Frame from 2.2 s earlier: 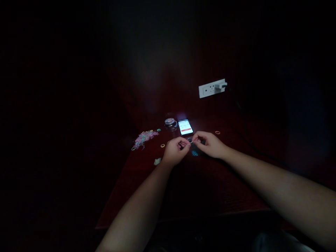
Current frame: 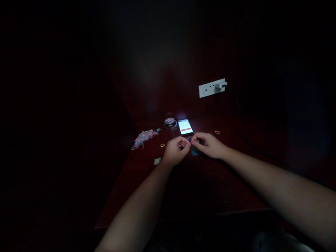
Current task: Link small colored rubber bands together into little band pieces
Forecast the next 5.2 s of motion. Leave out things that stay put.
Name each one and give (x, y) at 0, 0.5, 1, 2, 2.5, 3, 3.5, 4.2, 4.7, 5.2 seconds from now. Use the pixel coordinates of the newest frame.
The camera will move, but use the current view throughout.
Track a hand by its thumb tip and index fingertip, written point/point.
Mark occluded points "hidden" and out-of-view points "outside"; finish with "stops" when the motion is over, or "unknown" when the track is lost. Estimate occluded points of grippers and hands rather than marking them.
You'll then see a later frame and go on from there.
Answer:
small linked rubber band piece: (191, 143) (191, 142) (191, 142) (191, 144) (191, 143) (191, 143) (191, 143) (191, 143) (191, 143) (195, 136)
left hand: (190, 145)/(189, 145) (189, 144)/(189, 145) (189, 144)/(188, 143) (191, 145)/(190, 145) (190, 144)/(189, 144) (190, 144)/(190, 144) (190, 144)/(190, 144) (191, 145)/(190, 144) (190, 145)/(189, 145) (157, 155)/(157, 155)
right hand: (193, 144)/(192, 145) (194, 143)/(194, 144) (194, 143)/(193, 144) (192, 145)/(192, 146) (194, 144)/(194, 145) (194, 144)/(194, 144) (193, 142)/(194, 145) (194, 141)/(193, 143) (192, 143)/(193, 145) (196, 137)/(197, 139)

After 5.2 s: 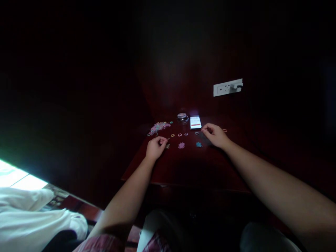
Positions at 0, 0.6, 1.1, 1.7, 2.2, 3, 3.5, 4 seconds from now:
left hand: (167, 141)/(167, 142) (164, 147)/(164, 148) (159, 146)/(162, 140) (166, 150)/(169, 142) (166, 149)/(169, 144) (158, 138)/(158, 137) (157, 139)/(159, 137) (157, 139)/(158, 134)

